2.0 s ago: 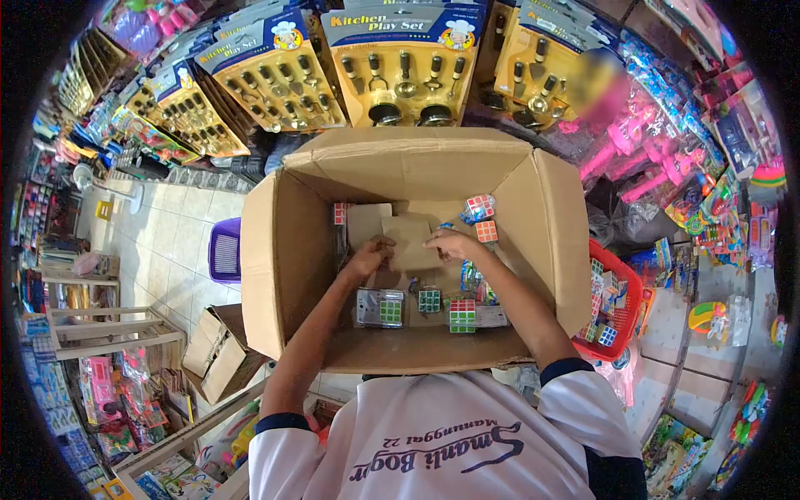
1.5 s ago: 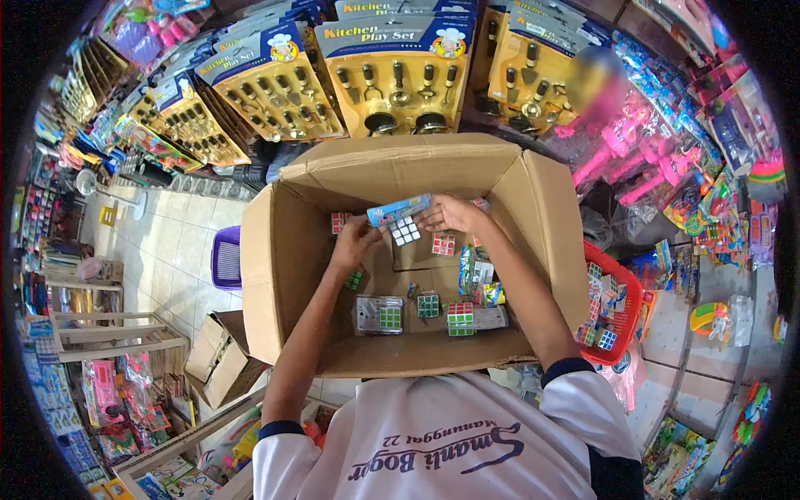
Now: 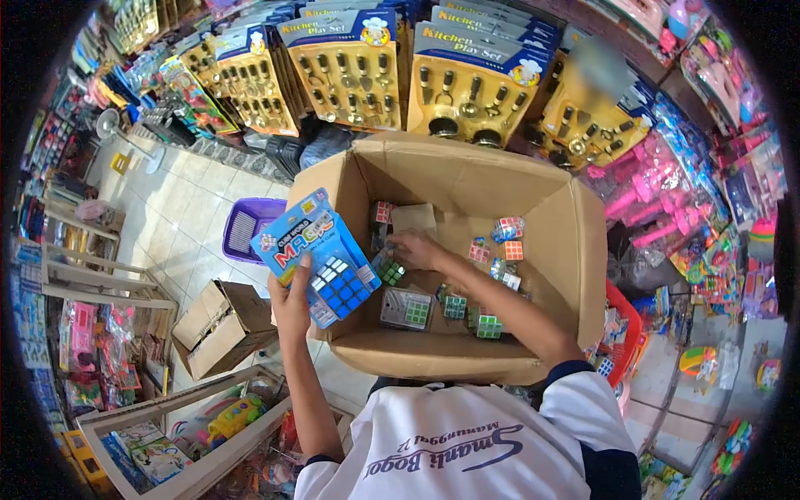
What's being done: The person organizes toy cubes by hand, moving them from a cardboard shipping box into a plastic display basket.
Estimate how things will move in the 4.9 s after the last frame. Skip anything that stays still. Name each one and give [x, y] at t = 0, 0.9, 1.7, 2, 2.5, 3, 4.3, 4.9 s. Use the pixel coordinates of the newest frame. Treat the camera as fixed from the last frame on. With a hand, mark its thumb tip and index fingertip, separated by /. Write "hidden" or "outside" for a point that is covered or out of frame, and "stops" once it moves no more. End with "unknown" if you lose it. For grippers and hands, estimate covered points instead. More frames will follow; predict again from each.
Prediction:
blue carded puzzle cube (blue and white faces): [318, 260] [352, 348] [541, 420] [578, 413] [578, 416] [570, 411] [591, 351] [598, 343]
blue carded puzzle cube (green, white and red faces): [390, 267] [484, 359] [561, 388] [593, 380] [597, 383] [594, 394] [615, 348] [624, 338]
left hand: [302, 261]/[303, 252] [330, 353]/[321, 319] [555, 400]/[540, 404] [591, 388]/[578, 395] [592, 387]/[578, 397] [584, 382]/[576, 388] [590, 341]/[596, 325] [598, 334]/[603, 321]
right hand: [392, 252]/[389, 242] [530, 352]/[538, 328] [607, 381]/[602, 370] [627, 381]/[628, 366] [599, 431]/[622, 394] [596, 429]/[616, 398] [608, 361]/[624, 348] [615, 351]/[633, 337]

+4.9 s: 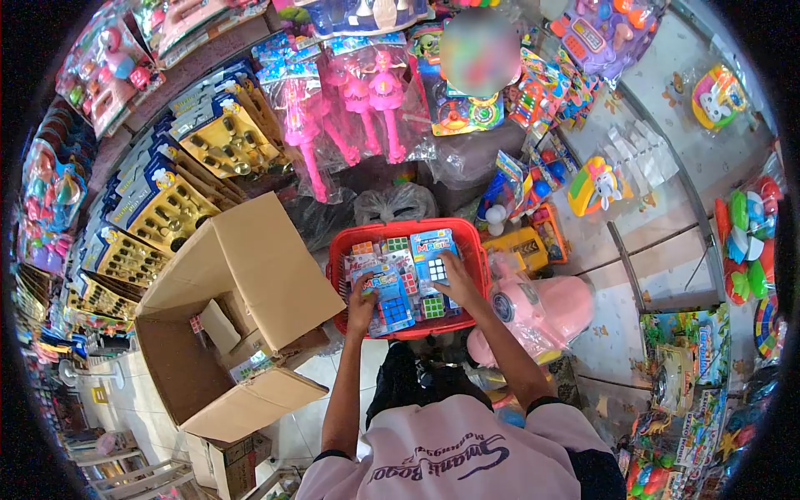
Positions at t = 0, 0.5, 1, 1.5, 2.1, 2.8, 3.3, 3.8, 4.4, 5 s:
blue carded puzzle cube (blue and white faces): [389, 297] [393, 298] [395, 300] [406, 298] [426, 310] [420, 307] [414, 306] [390, 307] [379, 307] [377, 307]
left hand: [377, 291]/[373, 275] [381, 291]/[378, 273] [383, 291]/[378, 275] [391, 294]/[384, 278] [386, 304]/[383, 292] [390, 290]/[397, 266] [397, 307]/[393, 289] [377, 312]/[366, 294] [368, 319]/[365, 294] [380, 325]/[367, 308]
right hand: [433, 283]/[440, 253] [427, 277]/[437, 248] [451, 276]/[455, 260] [413, 328]/[416, 287] [450, 315]/[436, 294] [443, 311]/[434, 286] [422, 315]/[422, 287] [400, 317]/[400, 297] [390, 319]/[392, 288] [400, 321]/[400, 312]

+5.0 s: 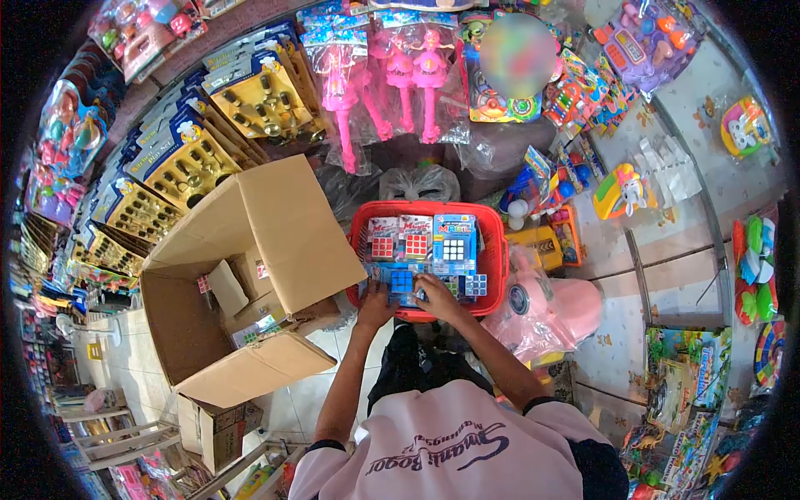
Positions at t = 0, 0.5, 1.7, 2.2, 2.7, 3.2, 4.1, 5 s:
blue carded puzzle cube (blue and white faces): [395, 282] [396, 283] [407, 285] [396, 281] [380, 277] [393, 284] [370, 305] [370, 305]
left hand: [395, 302]/[384, 283] [389, 301]/[379, 295] [389, 296]/[395, 294] [379, 281]/[374, 275] [386, 286]/[372, 267] [388, 308]/[375, 287] [334, 423]/[338, 422] [225, 434]/[227, 428]
right hand: [417, 299]/[419, 290] [427, 306]/[425, 291] [416, 305]/[423, 270] [398, 295]/[395, 263] [388, 292]/[381, 262] [402, 305]/[404, 274] [402, 367]/[405, 369] [276, 434]/[281, 425]

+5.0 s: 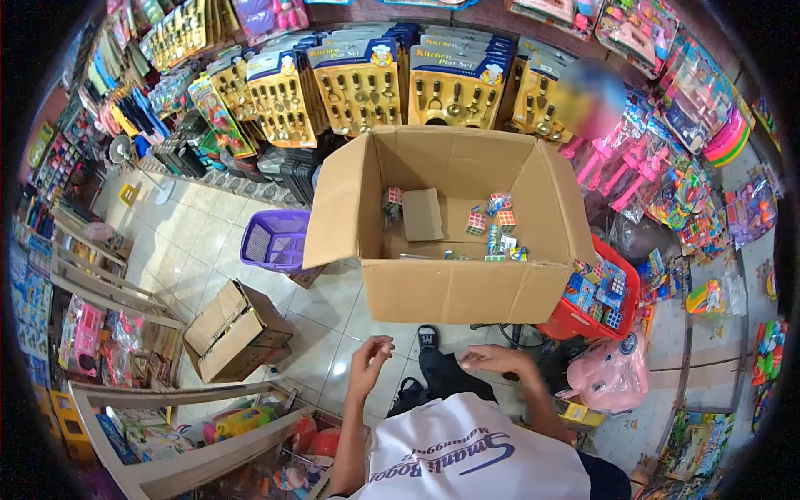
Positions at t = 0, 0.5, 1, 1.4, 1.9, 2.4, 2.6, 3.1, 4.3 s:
green-faced cube in clear blister pack: [421, 271] [421, 271] [421, 271] [418, 273] [436, 232] [394, 143] [371, 152] [343, 163] [358, 152]
yellow-faced cube in blue and white blister pack: [394, 201] [394, 201] [394, 201] [394, 201] [394, 201] [395, 199] [395, 199] [396, 197] [443, 165]
left hand: [386, 348]/[389, 342] [442, 185]/[438, 180] [420, 239]/[420, 235] [406, 260]/[411, 256] [419, 217]/[422, 215] [387, 145]/[388, 140] [362, 153]/[360, 148] [327, 166]/[323, 163] [341, 153]/[340, 146]
right hand: [466, 367]/[462, 362] [494, 208]/[487, 205] [438, 257]/[439, 253] [433, 274]/[431, 273] [447, 221]/[448, 225] [418, 166]/[411, 166] [401, 163]/[395, 166] [410, 220]/[399, 205] [460, 136]/[459, 139]

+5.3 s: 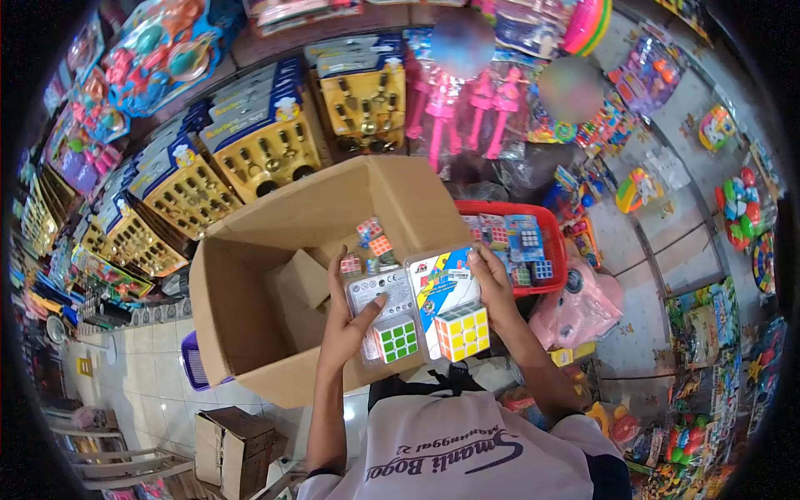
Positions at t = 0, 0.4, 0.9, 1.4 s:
green-faced cube in clear blister pack: [384, 319] [504, 336] [530, 333] [524, 322]
yellow-faced cube in blue and white blister pack: [450, 305] [525, 318] [546, 315] [541, 302]
left hand: [383, 300]/[349, 255] [502, 308]/[504, 297] [535, 306]/[531, 302] [529, 296]/[524, 301]
right hand: [470, 252]/[464, 261] [553, 279]/[542, 282] [567, 285]/[559, 286] [562, 294]/[563, 275]

